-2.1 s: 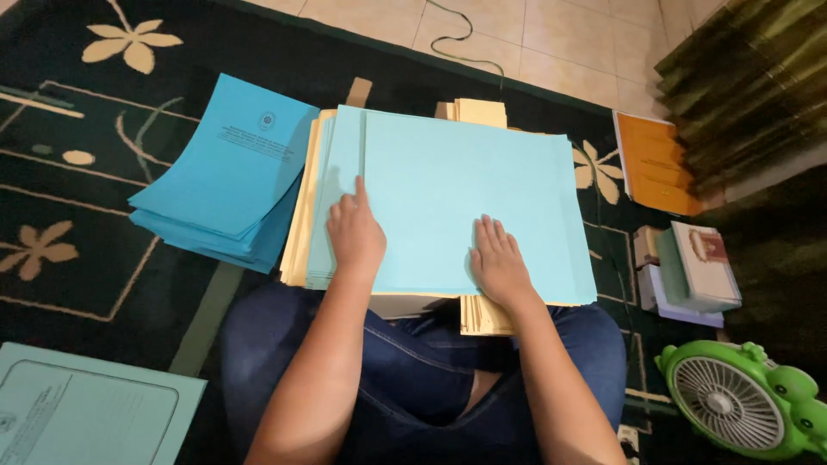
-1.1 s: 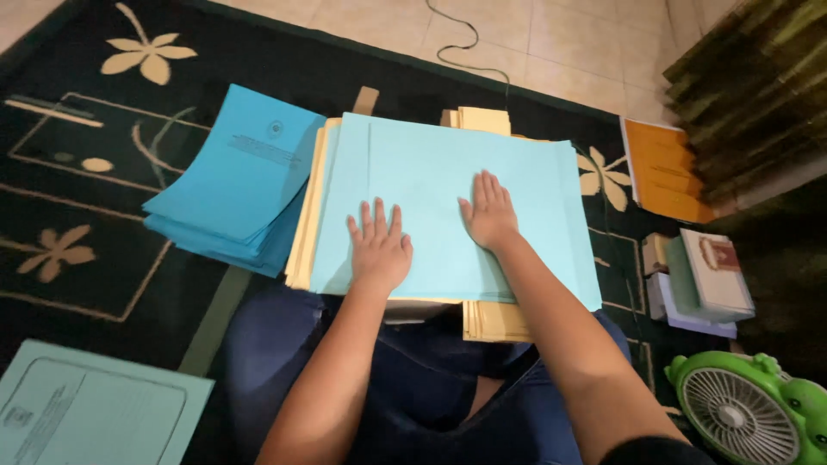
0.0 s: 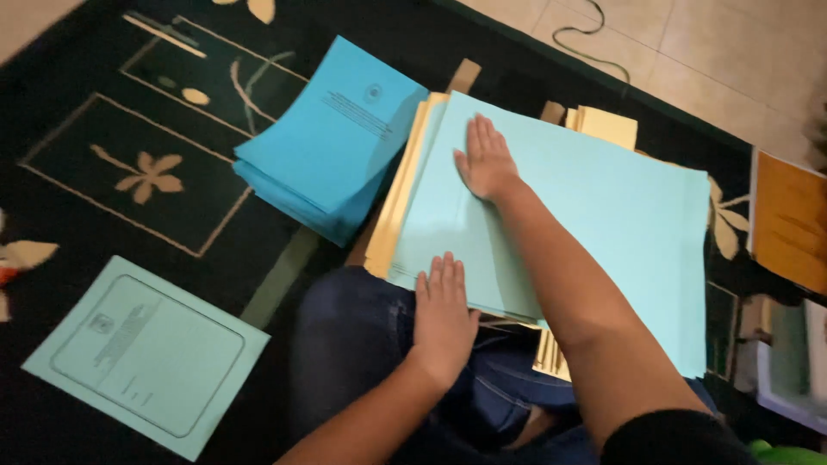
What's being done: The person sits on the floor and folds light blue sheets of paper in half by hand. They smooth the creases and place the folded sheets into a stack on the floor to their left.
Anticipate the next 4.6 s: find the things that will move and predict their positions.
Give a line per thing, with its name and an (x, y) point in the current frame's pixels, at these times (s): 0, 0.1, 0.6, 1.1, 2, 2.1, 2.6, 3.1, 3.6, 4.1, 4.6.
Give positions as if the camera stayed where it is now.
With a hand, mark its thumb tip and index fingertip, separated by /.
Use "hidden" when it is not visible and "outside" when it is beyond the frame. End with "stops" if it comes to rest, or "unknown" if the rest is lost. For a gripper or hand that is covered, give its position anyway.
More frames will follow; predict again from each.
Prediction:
light blue printed folder sheet: (514, 217) (515, 219) (525, 226) (518, 215) (523, 221) (521, 217) (523, 218) (529, 215) (530, 215) (533, 222) (537, 221)
left hand: (480, 311)/(458, 264) (480, 319)/(459, 264) (476, 323)/(458, 267) (485, 318)/(455, 263) (470, 301)/(452, 264) (471, 302)/(452, 262) (499, 288)/(462, 252) (498, 147)/(493, 121) (484, 175)/(473, 145) (495, 273)/(479, 236) (537, 319)/(506, 249)
right hand: (455, 151)/(471, 124) (454, 156)/(470, 128) (460, 229)/(465, 193) (463, 141)/(469, 110) (493, 165)/(506, 141) (533, 160)/(551, 138) (556, 244)/(574, 220) (559, 245)/(575, 222) (560, 245)/(576, 223) (545, 302)/(578, 284) (583, 297)/(596, 267)

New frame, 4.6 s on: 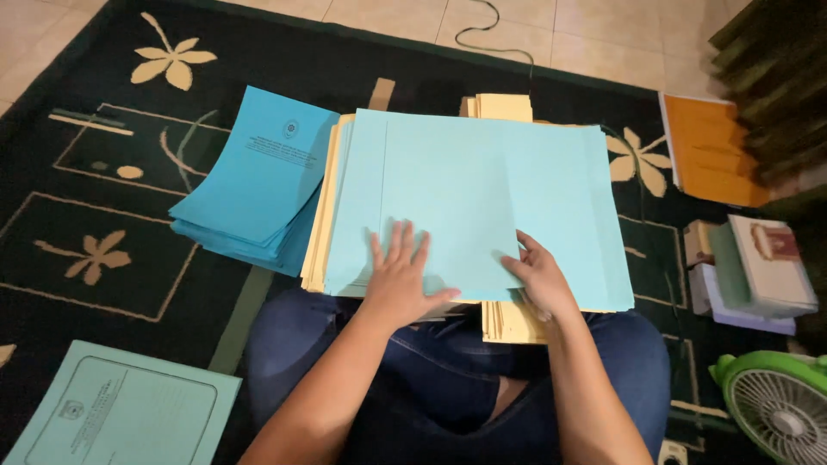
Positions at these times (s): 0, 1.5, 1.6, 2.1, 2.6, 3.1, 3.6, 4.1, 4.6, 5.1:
light blue printed folder sheet: (446, 204) (199, 251) (137, 309) (89, 428) (111, 428) (113, 432) (108, 432) (108, 431) (102, 432) (162, 395)
left hand: (463, 292)/(427, 236) (192, 396)/(189, 381) (161, 440)/(162, 430) outside outside outside outside outside outside (169, 451)/(163, 436)
right hand: (503, 262)/(515, 232) (298, 265)/(292, 252) (231, 290)/(220, 278) (171, 371)/(170, 364) (192, 372)/(192, 361) (187, 380)/(187, 362) (176, 387)/(178, 365) (198, 385)/(191, 365) (198, 381)/(201, 374) (326, 318)/(322, 308)

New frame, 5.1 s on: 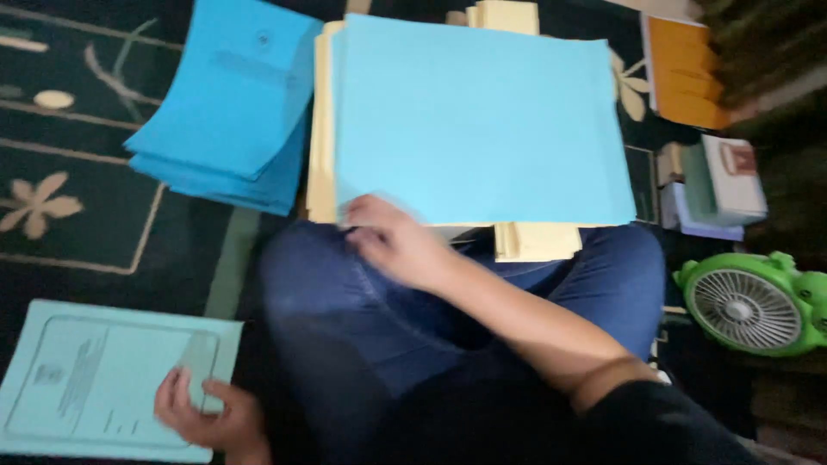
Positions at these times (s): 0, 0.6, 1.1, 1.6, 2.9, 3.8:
light blue printed folder sheet: (481, 127) (481, 127) (451, 135) (442, 134) (423, 116) (420, 120)
left hand: (198, 386)/(187, 373) (541, 202)/(548, 202) (537, 193)/(550, 195) (338, 149)/(308, 159) (523, 170)/(521, 145) (520, 173)/(516, 146)
right hand: (352, 237)/(346, 227) (590, 184)/(628, 165) (594, 186)/(620, 164) (599, 183)/(594, 170) (539, 171)/(541, 142) (537, 119)/(541, 91)

